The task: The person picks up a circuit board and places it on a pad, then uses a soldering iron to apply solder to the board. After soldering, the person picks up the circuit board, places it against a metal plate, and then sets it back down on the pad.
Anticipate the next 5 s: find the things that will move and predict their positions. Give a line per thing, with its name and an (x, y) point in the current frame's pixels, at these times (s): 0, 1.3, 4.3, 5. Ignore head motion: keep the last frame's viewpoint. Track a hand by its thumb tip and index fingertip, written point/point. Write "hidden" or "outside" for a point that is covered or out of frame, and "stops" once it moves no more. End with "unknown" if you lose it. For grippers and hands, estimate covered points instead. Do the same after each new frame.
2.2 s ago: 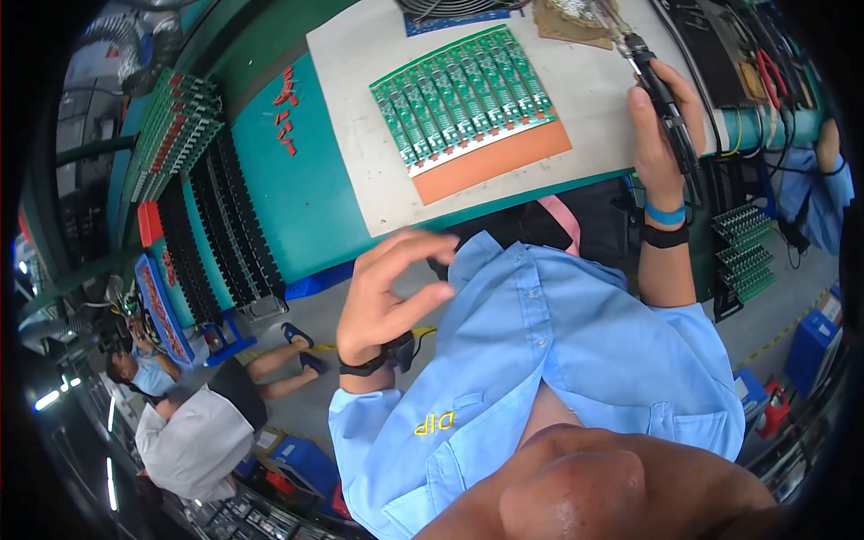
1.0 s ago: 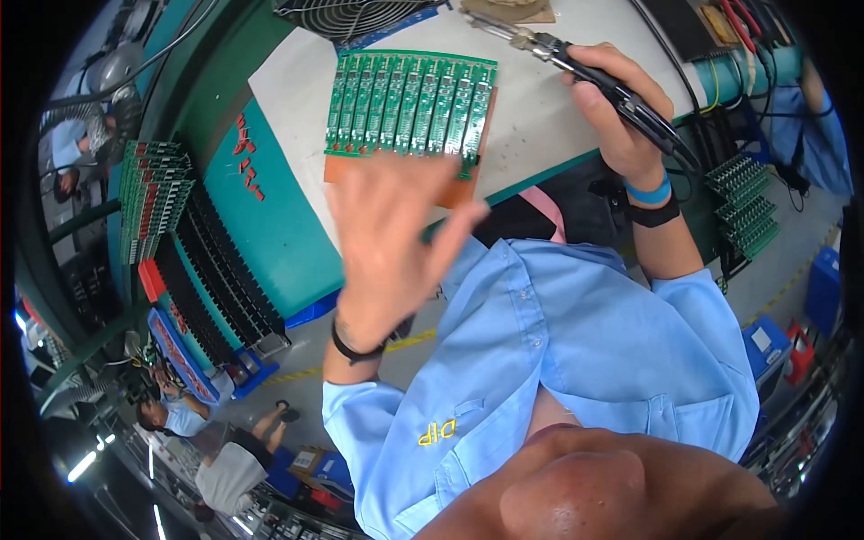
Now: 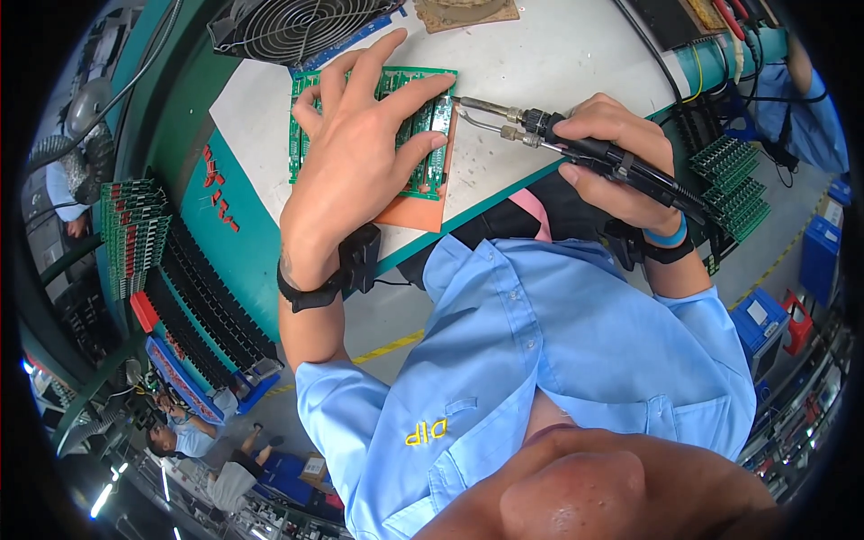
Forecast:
black soldering iron with solder feeder: (583, 144) (600, 62) (523, 167) (518, 150)
orange rectangular pad: (410, 213) (296, 192) (296, 220) (296, 220)
left hand: (429, 139)/(445, 89) (408, 216)/(398, 182) (372, 232)/(375, 202) (374, 233)/(377, 202)
right hand: (573, 171)/(560, 129) (570, 90)/(577, 35) (526, 201)/(496, 160) (520, 185)/(498, 140)

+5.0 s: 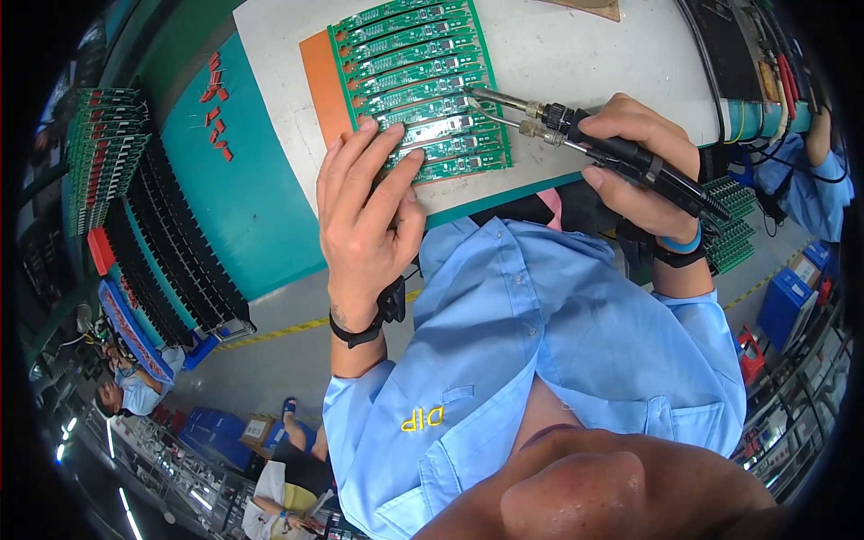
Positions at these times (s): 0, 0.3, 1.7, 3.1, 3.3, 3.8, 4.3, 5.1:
black soldering iron with solder feeder: (599, 142) (599, 143) (600, 121) (638, 77) (633, 75) (625, 107) (598, 110) (597, 96)
right hand: (589, 175)/(585, 125) (589, 175)/(582, 126) (582, 152)/(579, 102) (598, 80)/(617, 37) (598, 83)/(616, 39) (610, 145)/(618, 85) (583, 143)/(577, 91) (582, 129)/(581, 78)

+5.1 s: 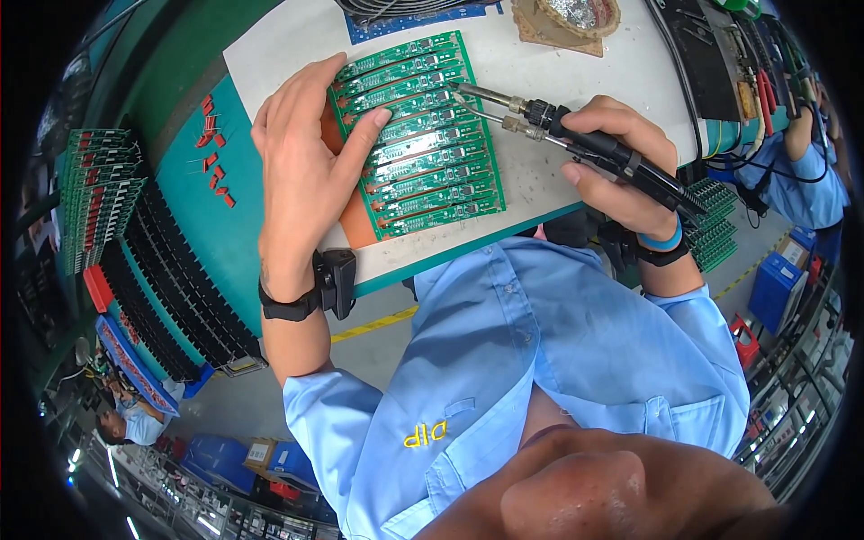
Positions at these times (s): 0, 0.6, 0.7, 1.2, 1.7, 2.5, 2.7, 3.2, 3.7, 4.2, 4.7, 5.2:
black soldering iron with solder feeder: (583, 138) (576, 133) (577, 133) (659, 88) (596, 136) (579, 130) (580, 129) (585, 113) (581, 113) (610, 111) (646, 102) (659, 89)
right hand: (569, 168)/(568, 122) (561, 164)/(558, 116) (562, 164)/(559, 116) (621, 114)/(645, 70) (578, 168)/(580, 118) (569, 159)/(559, 112) (569, 159)/(564, 111) (567, 139)/(559, 93) (564, 139)/(555, 92) (586, 141)/(585, 92) (611, 111)/(637, 67) (634, 99)/(660, 65)

